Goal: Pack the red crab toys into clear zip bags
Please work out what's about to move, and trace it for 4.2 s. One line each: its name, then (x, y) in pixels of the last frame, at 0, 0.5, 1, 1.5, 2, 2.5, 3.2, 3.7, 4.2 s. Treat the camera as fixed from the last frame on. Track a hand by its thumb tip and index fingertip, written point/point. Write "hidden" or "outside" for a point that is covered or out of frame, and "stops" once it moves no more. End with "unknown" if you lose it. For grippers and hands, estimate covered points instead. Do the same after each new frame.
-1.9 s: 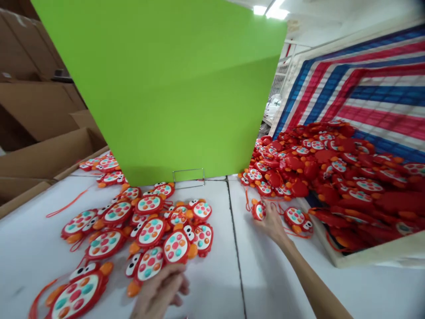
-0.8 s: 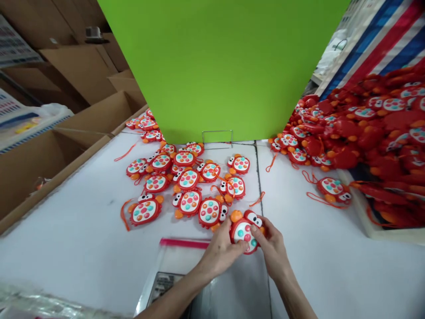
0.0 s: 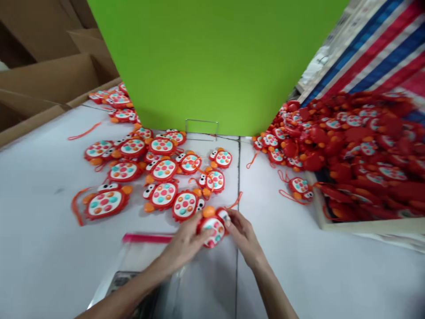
red crab toy: (212, 230) (182, 175) (188, 182) stops
red crab toy: (299, 186) (298, 182) (263, 192) (225, 216) (221, 226) (224, 228) (200, 197) (184, 153) (200, 144)
left hand: (213, 227)/(212, 217) (174, 179)/(171, 178) (219, 203)/(219, 200) (222, 210)/(224, 205) (222, 222)/(222, 212) (225, 235)/(225, 221) (192, 195)/(189, 192) (179, 180)/(182, 176) (200, 190)/(201, 193)
right hand: (231, 220)/(230, 212) (291, 183)/(301, 178) (258, 197)/(264, 177) (251, 222)/(252, 211) (232, 231)/(232, 221) (229, 227)/(232, 210) (239, 203)/(238, 196) (263, 147)/(262, 147) (271, 158)/(268, 161)

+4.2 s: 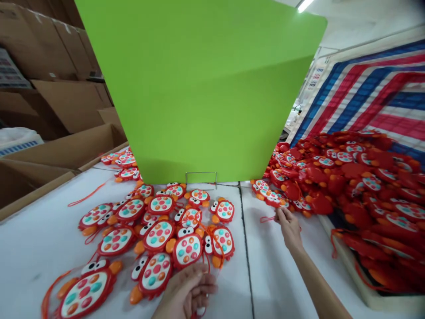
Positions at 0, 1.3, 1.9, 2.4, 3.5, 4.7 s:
red crab toy: (272, 198) outside outside (217, 291) (186, 212) (186, 212)
red crab toy: (261, 187) (261, 187) (261, 187) (261, 187) (246, 210) outside
left hand: (202, 268)/(203, 269) outside outside/(227, 294) (208, 291)/(204, 274) (197, 252)/(209, 260) outside/(233, 307)
right hand: (276, 208)/(274, 211) outside/(255, 317) outside/(248, 308) (253, 291)/(244, 286) (253, 219)/(245, 204) outside

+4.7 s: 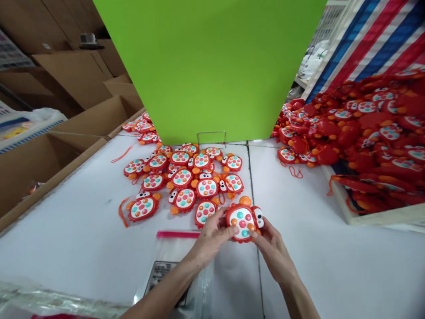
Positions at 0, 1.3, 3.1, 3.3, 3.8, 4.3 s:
red crab toy: (241, 222) (197, 174) (195, 194) stops
red crab toy: (287, 155) (287, 155) (260, 168) (237, 196) (231, 219) (230, 222)
left hand: (241, 226)/(237, 207) (193, 178)/(193, 176) (227, 199)/(229, 201) (232, 194)/(233, 191) (226, 213)/(227, 206) (233, 230)/(227, 208)
right hand: (252, 227)/(248, 215) (276, 184)/(276, 180) (268, 170)/(263, 168) (255, 198)/(243, 192) (242, 216)/(241, 212) (238, 219)/(238, 214)

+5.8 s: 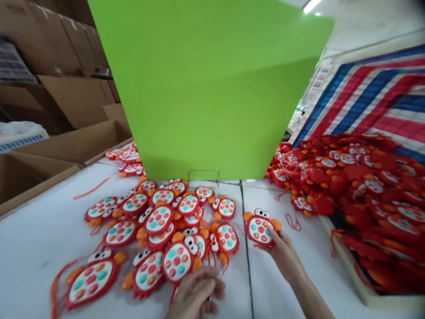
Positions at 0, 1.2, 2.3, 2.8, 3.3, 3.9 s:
red crab toy: (260, 229) outside (171, 194) (193, 181) stops
red crab toy: (302, 204) (302, 204) (302, 204) (293, 201) (268, 234) (241, 298)
right hand: (269, 226)/(263, 225) outside/(230, 296) (287, 234)/(290, 226) (283, 210)/(285, 201) (268, 240)/(279, 227) (253, 294)/(252, 269)

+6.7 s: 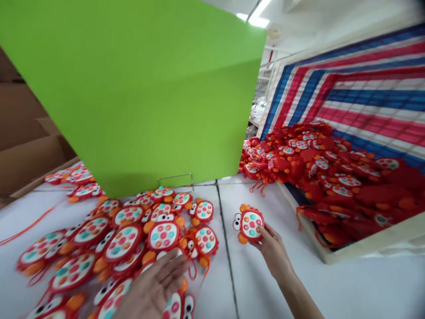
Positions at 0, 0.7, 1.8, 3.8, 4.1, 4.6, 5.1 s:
red crab toy: (252, 224) outside (184, 309) (143, 202) stops
red crab toy: hidden hidden hidden hidden (216, 296) outside outside
left hand: (168, 259)/(175, 254) outside/(206, 300) outside/(167, 286) (186, 305)/(203, 302) (192, 313)/(199, 284) outside/(199, 298) outside/(203, 309)
right hand: (260, 225)/(254, 223) (228, 298)/(224, 288) outside/(228, 307) unknown

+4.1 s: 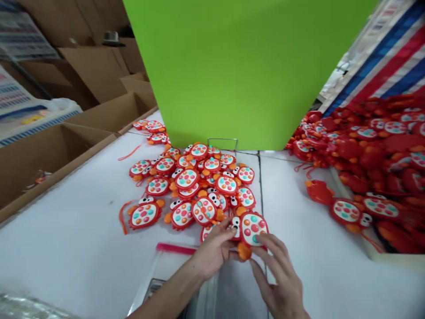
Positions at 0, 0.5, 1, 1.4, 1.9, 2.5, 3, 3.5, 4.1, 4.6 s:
red crab toy: (254, 229) (250, 251) (242, 243) (243, 246) (215, 184) (211, 179) stops
red crab toy: (319, 191) (319, 191) (319, 191) (319, 191) (319, 191) (306, 190) (248, 233) (245, 243) (224, 204) (195, 173)
red crab toy: (347, 211) (347, 211) (347, 211) (347, 211) (347, 211) (347, 211) (347, 211) (347, 211) (347, 211) (332, 207)
left hand: (238, 229)/(241, 217) (237, 234)/(240, 224) (249, 256)/(241, 232) (246, 258)/(240, 233) (213, 193)/(212, 191) (231, 214)/(233, 213) (245, 232)/(242, 222) (248, 252)/(244, 230) (219, 207)/(213, 199) (208, 195)/(211, 194)
right hand: (253, 260)/(250, 245) (263, 243)/(255, 236) (257, 245)/(254, 235) (256, 243)/(255, 230) (298, 205)/(307, 194) (312, 193)/(302, 192) (265, 234)/(258, 224) (255, 237)/(253, 229) (293, 227)/(294, 219) (338, 209)/(331, 208)

